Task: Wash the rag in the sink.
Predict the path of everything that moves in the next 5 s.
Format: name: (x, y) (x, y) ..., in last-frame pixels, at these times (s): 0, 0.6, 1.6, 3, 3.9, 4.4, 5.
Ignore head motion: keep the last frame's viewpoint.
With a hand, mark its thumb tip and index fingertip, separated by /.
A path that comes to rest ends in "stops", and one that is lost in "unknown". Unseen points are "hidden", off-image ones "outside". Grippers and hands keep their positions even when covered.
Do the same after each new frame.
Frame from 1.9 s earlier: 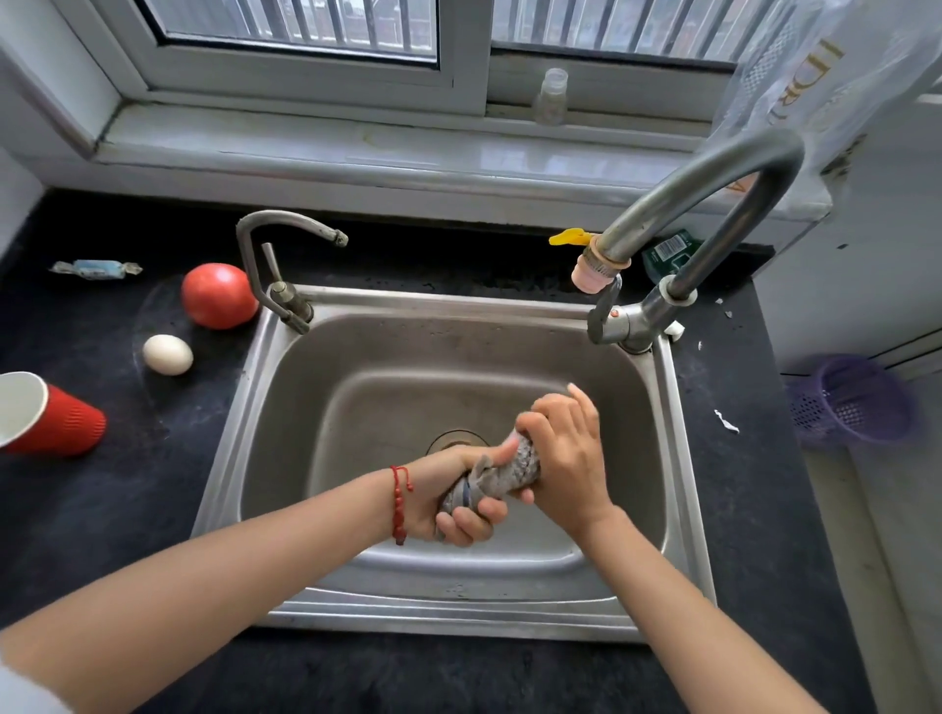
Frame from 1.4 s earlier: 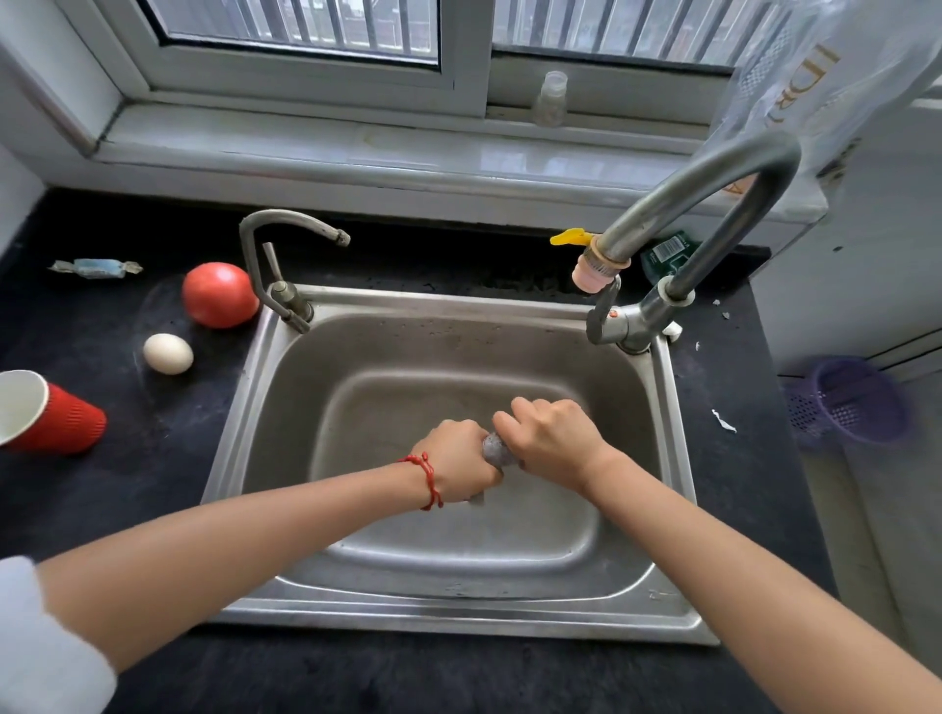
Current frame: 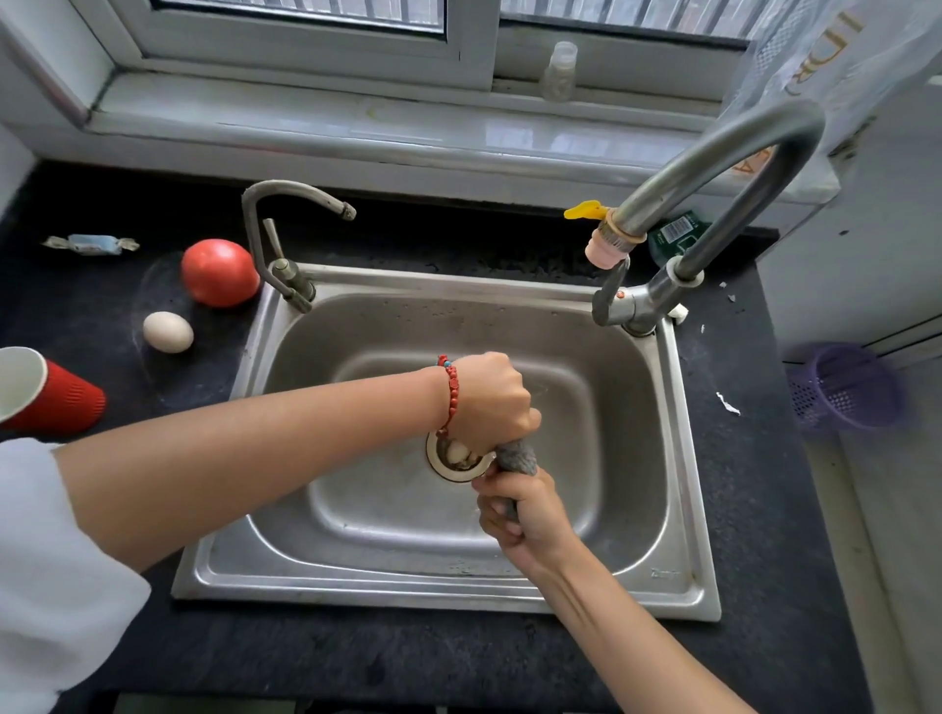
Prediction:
gray rag: (514, 458) (511, 452) (488, 437) (419, 424) (384, 468) (459, 537) (435, 683)
left hand: (492, 420)/(489, 420) (476, 395)/(464, 398) (465, 418)/(463, 404) (383, 405)/(396, 439) (324, 406)/(355, 397) (343, 525)/(365, 527) (272, 653)/outside
right hand: (475, 491)/(499, 482) (472, 488)/(489, 479) (473, 455)/(470, 448) (437, 428)/(434, 413) (399, 451)/(416, 397) (507, 497)/(500, 472) (533, 606)/(568, 671)

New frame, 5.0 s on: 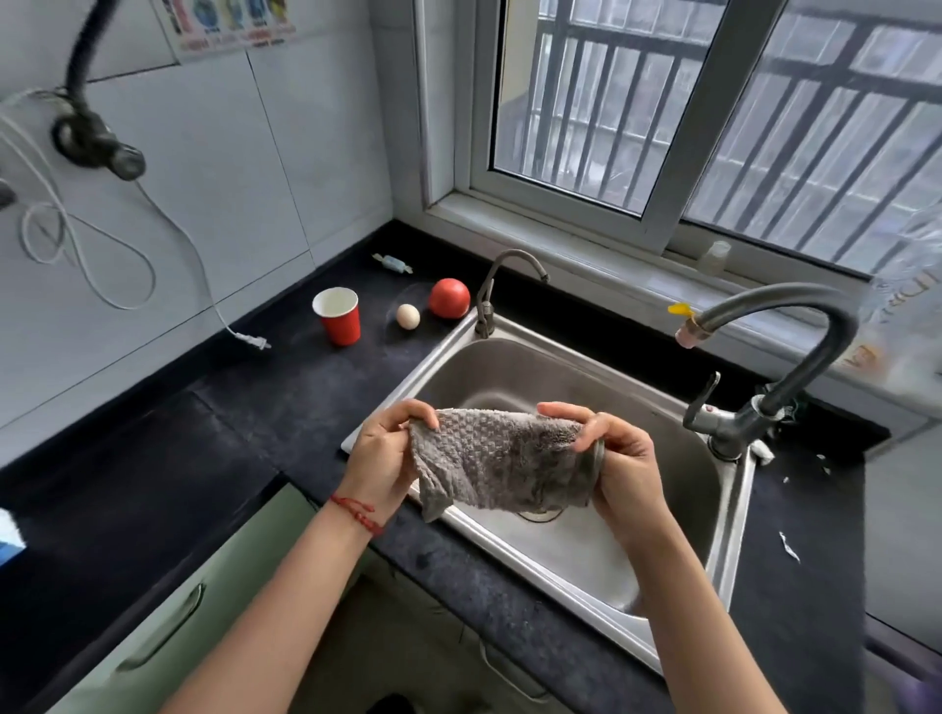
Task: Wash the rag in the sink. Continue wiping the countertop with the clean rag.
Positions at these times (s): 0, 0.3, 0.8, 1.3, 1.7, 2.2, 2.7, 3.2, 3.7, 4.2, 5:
gray rag: (503, 461) (496, 436) (484, 456) (484, 442) (474, 464) (468, 443) (409, 500) (298, 670) outside outside hidden
left hand: (425, 434)/(441, 430) (412, 376)/(455, 386) (454, 446)/(444, 417) (476, 432)/(480, 423) (461, 430)/(470, 441) (426, 403)/(464, 407) (401, 518)/(377, 457) outside outside unknown
right hand: (565, 458)/(574, 456) (548, 429)/(536, 409) (524, 436)/(526, 423) (533, 399)/(487, 435) (486, 445)/(481, 450) (513, 405)/(477, 396) (409, 516)/(399, 497) (293, 667)/(295, 659) outside outside unknown

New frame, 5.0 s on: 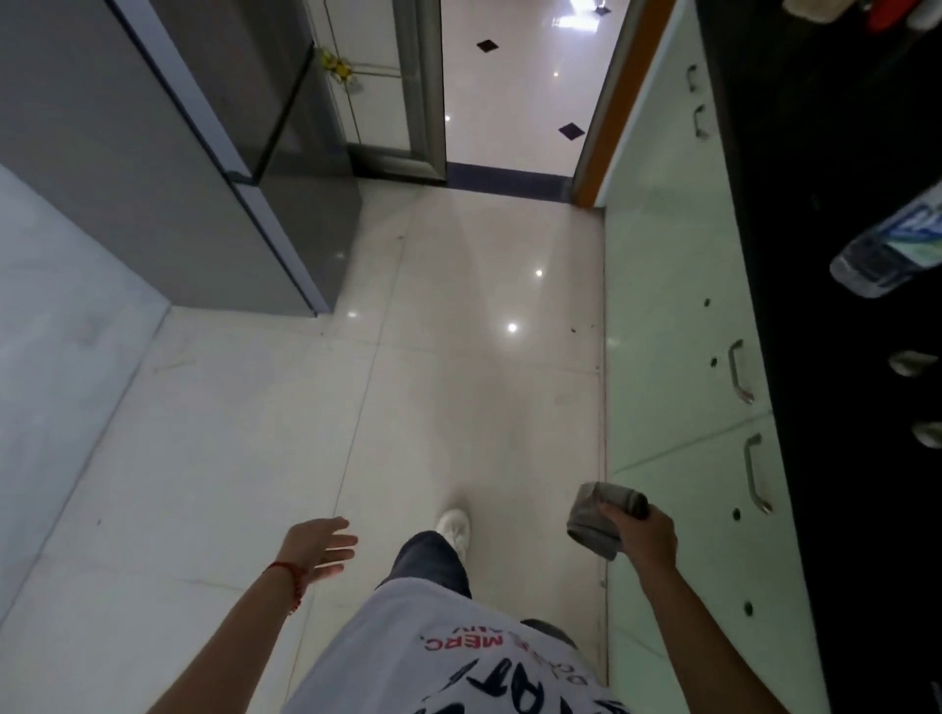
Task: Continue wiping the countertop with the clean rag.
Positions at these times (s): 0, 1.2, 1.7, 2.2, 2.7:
gray rag: (602, 517) (614, 142) (651, 140) (792, 59) (896, 47)
left hand: (345, 523)/(353, 529) (471, 100)/(471, 111) (622, 45)/(621, 53) (760, 23)/(765, 32) (792, 52)/(811, 55)
right hand: (601, 508)/(614, 513) (617, 130)/(624, 142) (656, 131)/(660, 145) (800, 57)/(808, 57) (899, 41)/(913, 52)

